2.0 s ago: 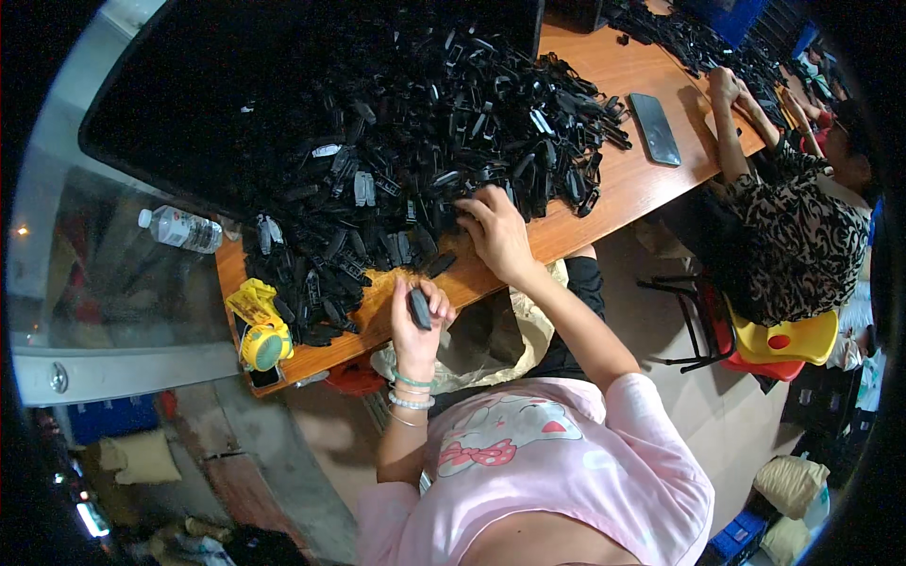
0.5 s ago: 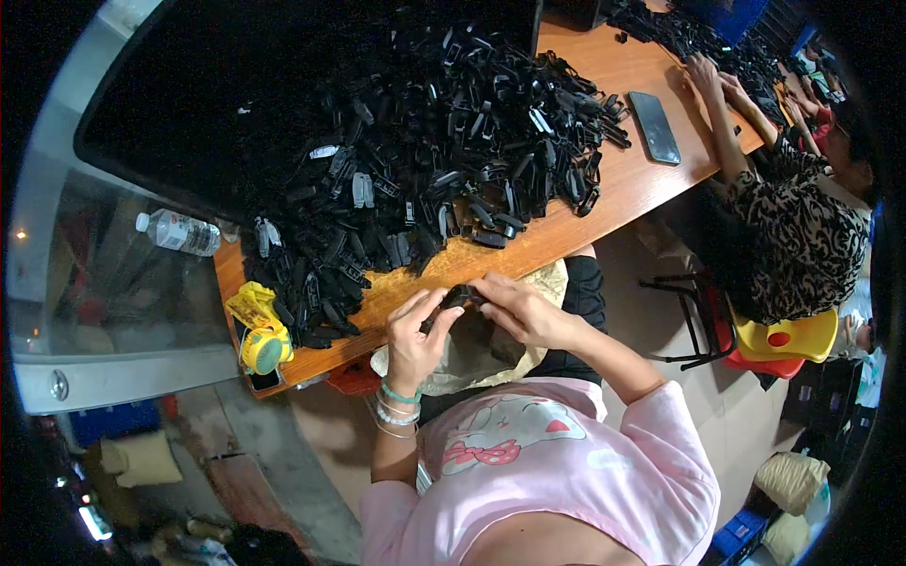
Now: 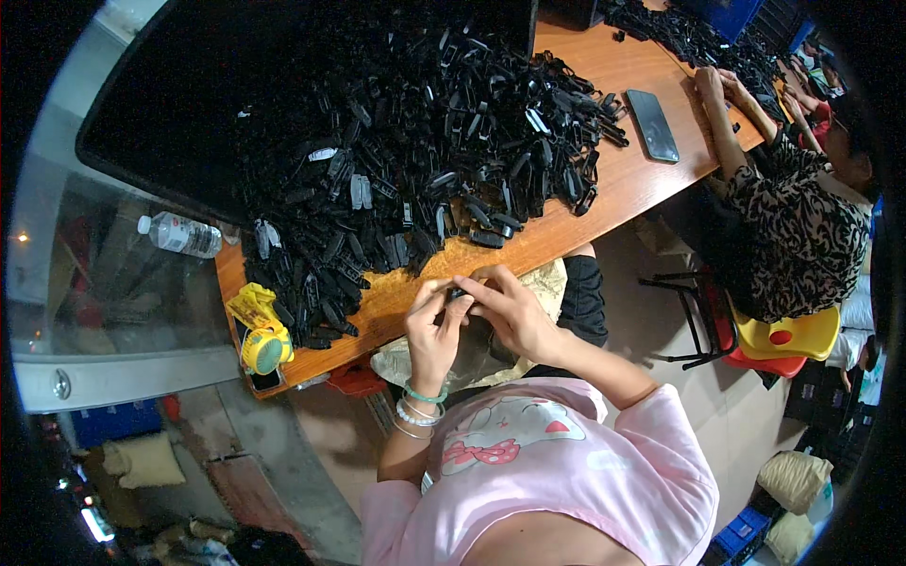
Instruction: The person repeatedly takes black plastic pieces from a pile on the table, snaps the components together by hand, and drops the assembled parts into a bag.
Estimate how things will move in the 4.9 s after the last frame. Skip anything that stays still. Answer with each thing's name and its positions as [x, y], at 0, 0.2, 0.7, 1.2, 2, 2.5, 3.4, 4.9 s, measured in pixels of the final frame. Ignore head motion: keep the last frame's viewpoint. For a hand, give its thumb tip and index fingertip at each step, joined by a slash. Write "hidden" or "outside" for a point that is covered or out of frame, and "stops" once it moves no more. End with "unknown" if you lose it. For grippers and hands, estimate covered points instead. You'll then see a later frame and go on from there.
black plastic cover: hidden hidden hidden [429, 254] [449, 288] [463, 281] hidden hidden
black plastic frame clip: hidden hidden hidden [469, 225] [474, 287] [471, 286] hidden hidden
black plastic cover: hidden hidden hidden hidden [418, 265] [418, 265] [423, 261] [458, 302]
black plastic frame clip: hidden hidden hidden hidden hidden hidden [476, 222] [475, 300]
left hand: [468, 291]/[465, 284] [459, 298]/[465, 283] [425, 250]/[424, 234] [433, 259]/[418, 241] [452, 291]/[440, 279] [458, 280]/[458, 269] [429, 267]/[418, 258] [464, 304]/[453, 292]
right hand: [477, 305]/[465, 281] [479, 302]/[478, 283] [447, 233]/[455, 223] [490, 219]/[479, 196] [481, 297]/[462, 263] [478, 288]/[470, 249] [475, 209]/[485, 202] [493, 313]/[473, 281]

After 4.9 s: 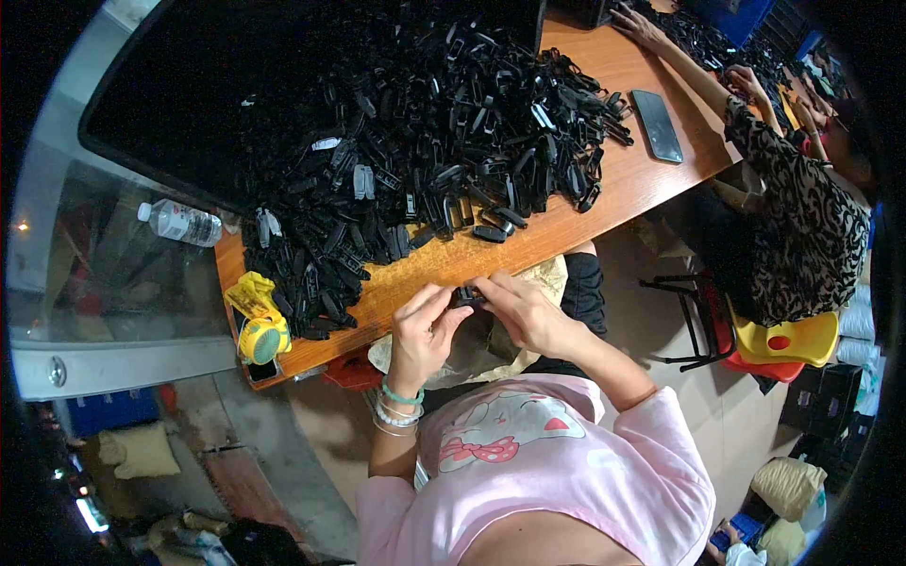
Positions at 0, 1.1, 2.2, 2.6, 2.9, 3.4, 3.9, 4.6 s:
black plastic cover: hidden [420, 236] [453, 292] [456, 293] [463, 296] [473, 300] hidden hidden
black plastic frame clip: hidden [497, 216] [476, 289] [471, 295] [474, 299] [479, 306] hidden hidden
black plastic cover: hidden hidden [461, 249] [461, 249] [461, 249] [461, 249] [466, 245] [473, 277]
black plastic frame clip: hidden hidden [478, 233] [478, 233] [478, 233] [478, 233] [482, 229] [493, 276]
left hand: [464, 300]/[454, 287] [420, 235]/[418, 232] [458, 299]/[449, 282] [462, 298]/[449, 292] [465, 291]/[449, 267] [462, 310]/[459, 287] [454, 249]/[444, 264] [474, 285]/[469, 263]
right hand: [493, 309]/[474, 277] [514, 223]/[518, 219] [478, 298]/[466, 270] [483, 306]/[471, 275] [473, 302]/[458, 274] [483, 306]/[477, 285] [485, 242]/[487, 230] [496, 287]/[487, 253]

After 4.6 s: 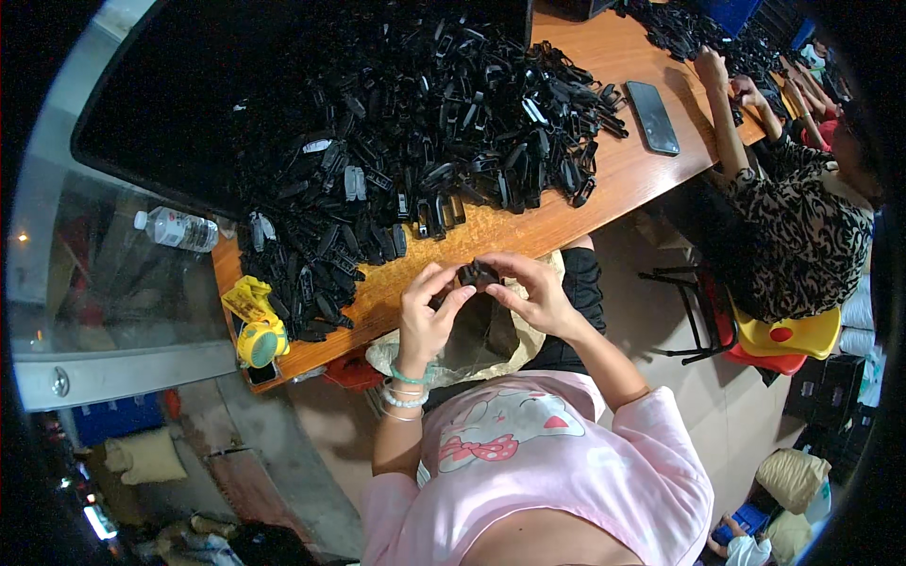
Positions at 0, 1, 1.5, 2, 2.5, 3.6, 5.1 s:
black plastic cover: hidden hidden hidden [394, 236] [453, 282] [435, 277] hidden
black plastic frame clip: hidden hidden hidden [474, 234] [480, 277] [442, 283] hidden
left hand: [468, 284]/[463, 261] [473, 290]/[476, 271] [486, 329]/[478, 317] [413, 240]/[400, 238] [453, 291]/[448, 267] [411, 270]/[427, 263] [459, 289]/[458, 280]
right hand: [490, 285]/[480, 251] [487, 300]/[486, 269] [481, 259]/[481, 250] [473, 237]/[483, 224] [478, 280]/[462, 258] [450, 277]/[446, 262] [474, 280]/[464, 258]

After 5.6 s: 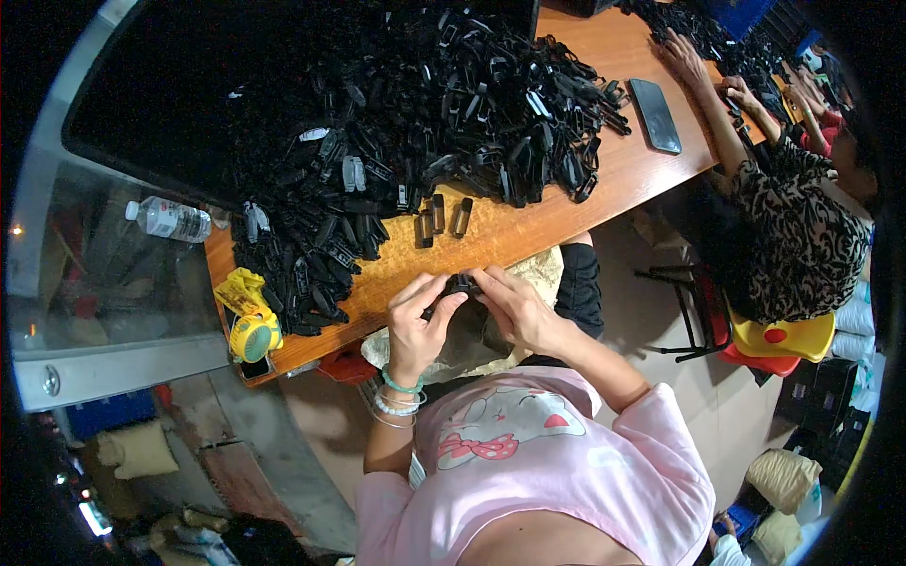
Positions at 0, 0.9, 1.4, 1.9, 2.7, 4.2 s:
black plastic cover: [454, 284] [420, 290] hidden hidden hidden hidden
black plastic frame clip: [470, 284] [424, 293] hidden hidden hidden hidden
black plastic frame clip: [460, 216] [460, 216] [468, 224] [464, 247] [482, 258] [469, 297]
black plastic cover: hidden hidden hidden hidden [449, 271] [461, 300]
left hand: [459, 286]/[446, 271] [410, 243]/[423, 260] [367, 214]/[366, 191] [384, 204]/[385, 182] [454, 277]/[452, 256] [470, 306]/[466, 293]
right hand: [483, 295]/[471, 264] [463, 273]/[462, 255] [468, 236]/[477, 223] [467, 254]/[474, 232] [480, 262]/[471, 242] [485, 289]/[485, 277]

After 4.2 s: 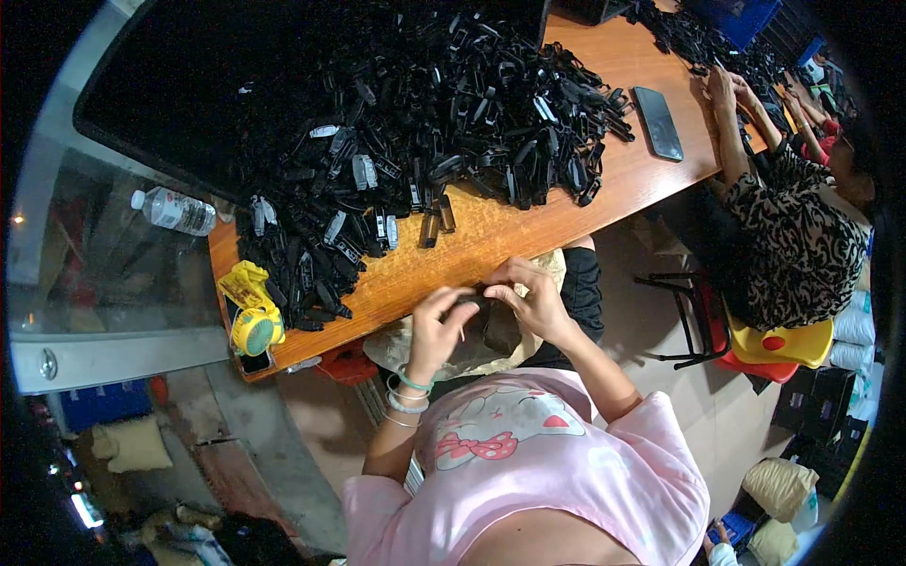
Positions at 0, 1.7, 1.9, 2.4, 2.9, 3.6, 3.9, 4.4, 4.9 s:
black plastic frame clip: [446, 214] [469, 296] [468, 295] [469, 305] hidden hidden hidden hidden hidden
black plastic frame clip: [429, 228] [429, 228] [429, 228] [429, 228] [429, 228] [429, 228] [448, 240] [484, 264] [473, 292]
left hand: [476, 306]/[472, 293] [458, 304]/[450, 291] [466, 303]/[456, 296] [454, 303]/[459, 281] [451, 341]/[445, 330] [400, 239]/[392, 231] [410, 223]/[401, 226] [467, 289]/[458, 267] [461, 299]/[451, 281]
right hand: [491, 289]/[491, 277] [482, 307]/[467, 273] [483, 307]/[467, 272] [468, 309]/[476, 287] [448, 325]/[439, 317] [457, 272]/[453, 259] [459, 249]/[459, 239] [492, 273]/[477, 250] [495, 308]/[471, 273]

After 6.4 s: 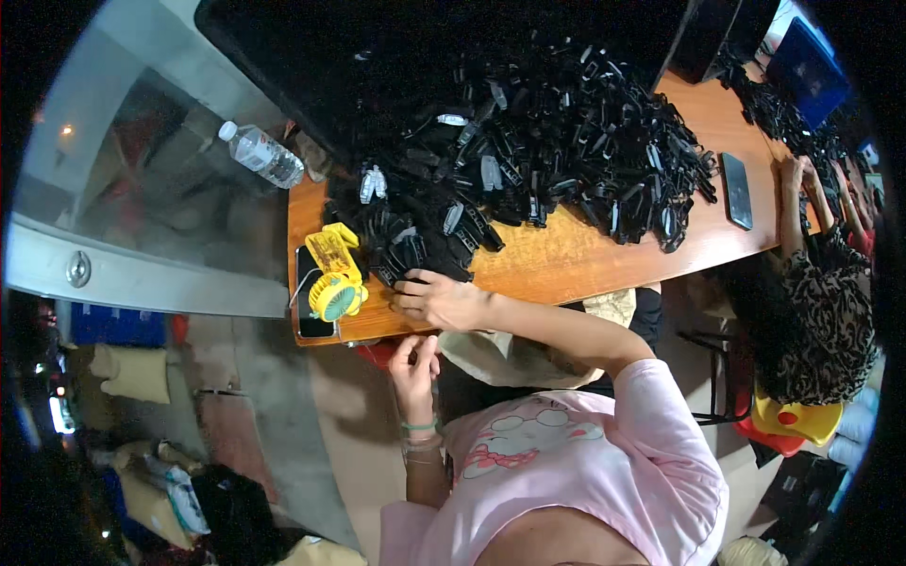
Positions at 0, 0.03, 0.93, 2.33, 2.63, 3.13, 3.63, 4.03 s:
black plastic cover: hidden hidden [490, 284] [477, 306] [475, 293] [519, 320] [530, 325] [553, 329]
black plastic frame clip: hidden hidden hidden hidden [534, 305] [541, 317] [543, 326] [557, 335]
left hand: [424, 335]/[429, 343] [434, 330]/[437, 337] [531, 293]/[516, 288] [491, 287]/[483, 286] [485, 282]/[477, 287] [519, 328]/[519, 305] [535, 327]/[529, 310] [548, 327]/[551, 312]
right hand: [423, 316]/[405, 303] [431, 314]/[413, 301] [575, 177]/[581, 152] [560, 251]/[559, 242] [535, 310]/[532, 287] [541, 324]/[532, 299] [552, 339]/[545, 309] [558, 339]/[562, 316]

